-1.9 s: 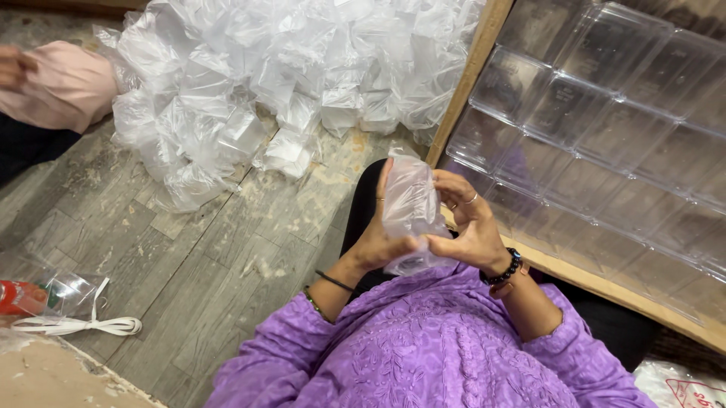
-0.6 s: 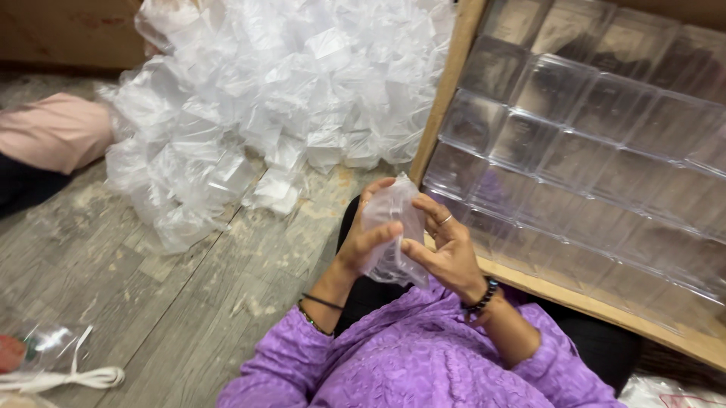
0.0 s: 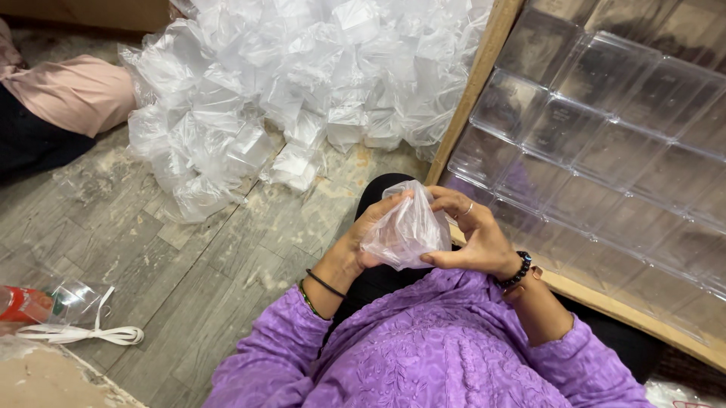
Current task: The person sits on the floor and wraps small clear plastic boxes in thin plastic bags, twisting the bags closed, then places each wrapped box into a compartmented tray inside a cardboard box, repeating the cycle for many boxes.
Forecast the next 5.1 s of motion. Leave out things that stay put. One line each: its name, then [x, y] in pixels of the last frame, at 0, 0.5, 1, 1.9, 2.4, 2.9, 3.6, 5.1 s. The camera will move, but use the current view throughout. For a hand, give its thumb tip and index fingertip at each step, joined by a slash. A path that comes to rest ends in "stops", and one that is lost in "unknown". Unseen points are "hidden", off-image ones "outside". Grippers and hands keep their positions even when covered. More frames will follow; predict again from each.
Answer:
clear plastic box in a thin bag: [406, 229] [411, 217] [398, 214] [299, 132] [291, 135] stops
left hand: [403, 191]/[428, 196] [423, 243]/[401, 174] [405, 219]/[395, 176] [302, 122]/[290, 146] [261, 162]/[213, 184] [299, 236]/[250, 223] [186, 130]/[193, 133] [341, 253]/[334, 232]
right hand: [428, 260]/[428, 213] [422, 249]/[432, 204] [422, 226]/[423, 191] [421, 253]/[426, 223] [436, 265]/[439, 239] [436, 258]/[438, 235] [386, 241]/[386, 237] [403, 281]/[405, 244]

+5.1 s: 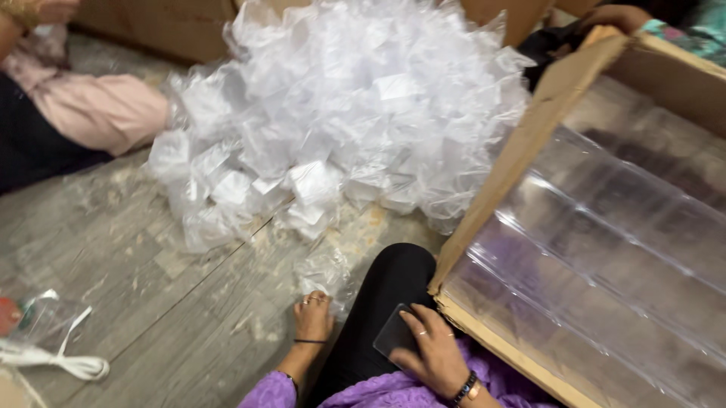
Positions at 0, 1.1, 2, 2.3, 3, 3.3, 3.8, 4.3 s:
small clear plastic box: [397, 333] hidden hidden hidden [493, 361] [500, 364] [502, 378] [499, 377]
thin clear plastic bag: [322, 275] [371, 331] [395, 337] [397, 376] [527, 368] [517, 368] [518, 383] [516, 381]
left hand: [334, 307]/[332, 285] [450, 344]/[440, 338] [476, 349]/[474, 343] [478, 359]/[474, 354] [481, 361]/[450, 281] [497, 376]/[487, 285] outside/[498, 319] outside/[495, 303]
right hand: [398, 354]/[407, 315] [408, 382]/[422, 336] [422, 407]/[438, 358] [422, 398]/[415, 378] [488, 376]/[515, 342] outside/[525, 359] outside/[530, 375] outside/[529, 376]

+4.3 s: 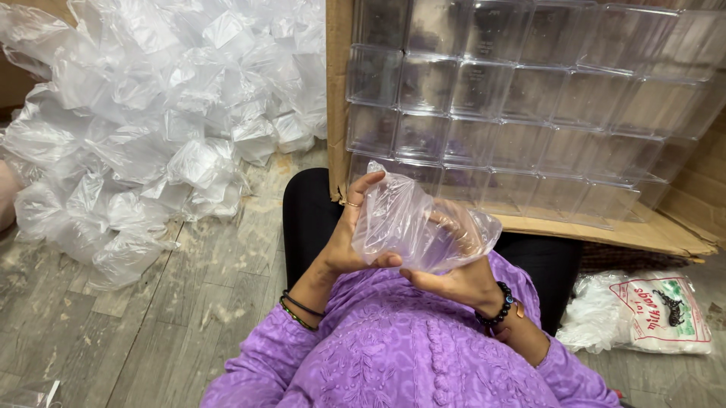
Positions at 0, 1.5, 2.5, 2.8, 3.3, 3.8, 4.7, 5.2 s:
small clear plastic box: [404, 229] [398, 210] [391, 226] [390, 220] [395, 221] [393, 219] [401, 217] [397, 223]
thin clear plastic bag: [417, 224] [409, 207] [391, 229] [394, 225] [397, 226] [395, 224] [400, 218] [395, 223]
left hand: [397, 263]/[382, 174] [393, 242]/[375, 149] [377, 194]/[412, 195] [392, 249]/[365, 168] [398, 250]/[376, 158] [387, 229]/[381, 159] [378, 251]/[365, 161] [385, 265]/[373, 163]
right hand: [407, 276]/[424, 214] [410, 256]/[425, 192] [411, 270]/[401, 189] [408, 257]/[409, 195] [412, 261]/[427, 217] [406, 252]/[408, 200] [408, 251]/[406, 181] [406, 262]/[423, 196]

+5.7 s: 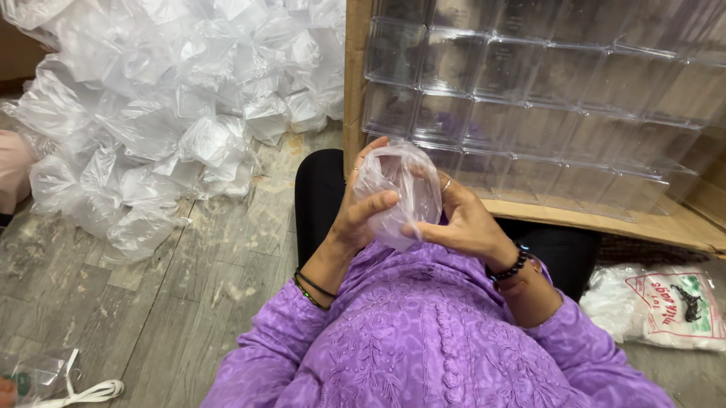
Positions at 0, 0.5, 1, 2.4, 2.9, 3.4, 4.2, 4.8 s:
small clear plastic box: [400, 198] [398, 199] [388, 192] [362, 233] [369, 187] [310, 167] [209, 50] hidden
thin clear plastic bag: [398, 195] [395, 196] [386, 190] [359, 230] [366, 185] [307, 164] [209, 47] hidden
left hand: [389, 199]/[385, 140] [394, 210]/[388, 152] [387, 182]/[386, 152] [341, 188]/[371, 185] [361, 199]/[356, 177] [289, 159]/[297, 160] [213, 25]/[200, 63] unknown
right hand: [406, 234]/[407, 170] [399, 240]/[407, 175] [391, 224]/[396, 170] [377, 261]/[380, 208] [381, 197]/[382, 155] [365, 200]/[371, 155] [410, 206]/[406, 203] [485, 261]/[485, 259]

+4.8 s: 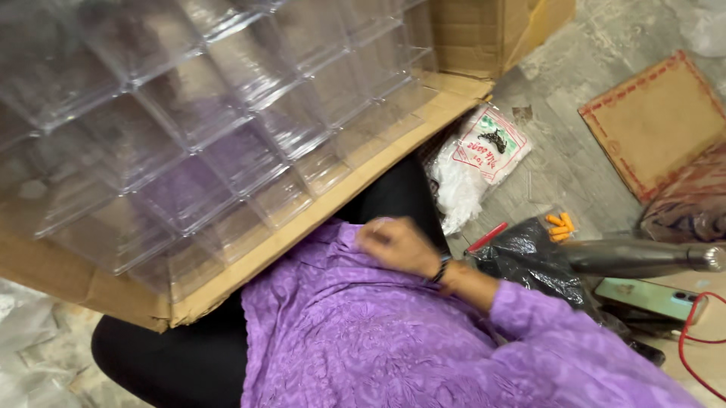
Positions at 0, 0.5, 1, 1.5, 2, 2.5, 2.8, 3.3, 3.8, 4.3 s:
bunch of thin plastic bags: hidden hidden [457, 193] [458, 186] [457, 180] [457, 184] [456, 183] [486, 155] [326, 178] [246, 223]
right hand: [362, 242]/[361, 239] [426, 205]/[450, 178] [451, 177]/[452, 166] [456, 175]/[464, 163] [472, 174]/[475, 166] [468, 178]/[465, 168] [449, 183]/[452, 168] [519, 171]/[516, 159] [378, 202]/[374, 197] [326, 249]/[313, 214]

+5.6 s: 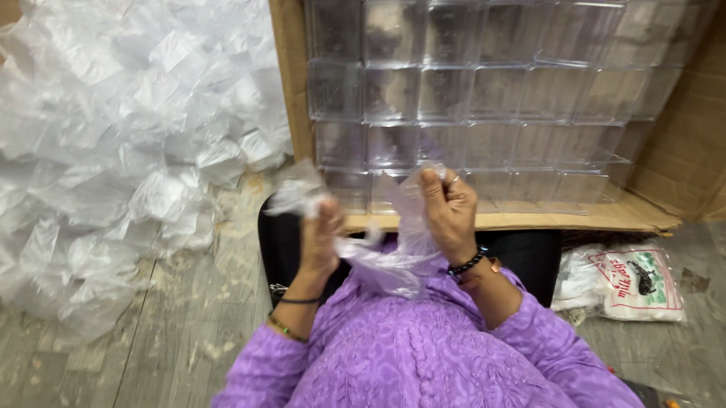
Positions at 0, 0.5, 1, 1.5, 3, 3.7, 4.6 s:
bunch of thin plastic bags: [301, 195] [370, 207] [373, 207] [357, 234] [307, 105] [253, 342] [253, 342]
thin clear plastic bag: [415, 221] [415, 246] [406, 253] [404, 279] [379, 155] [275, 272] [300, 223]
small clear plastic box: hidden hidden hidden hidden hidden [290, 325] [302, 235]
left hand: [320, 200]/[333, 208] [396, 204]/[395, 199] [400, 207]/[398, 210] [363, 246]/[365, 268] [340, 106]/[348, 102] [259, 253]/[276, 252] [301, 243]/[296, 234]
right hand: [429, 173]/[417, 183] [428, 193]/[425, 185] [426, 209]/[422, 198] [435, 241]/[435, 237] [404, 94]/[399, 96] [313, 239]/[313, 233] [298, 239]/[299, 212]

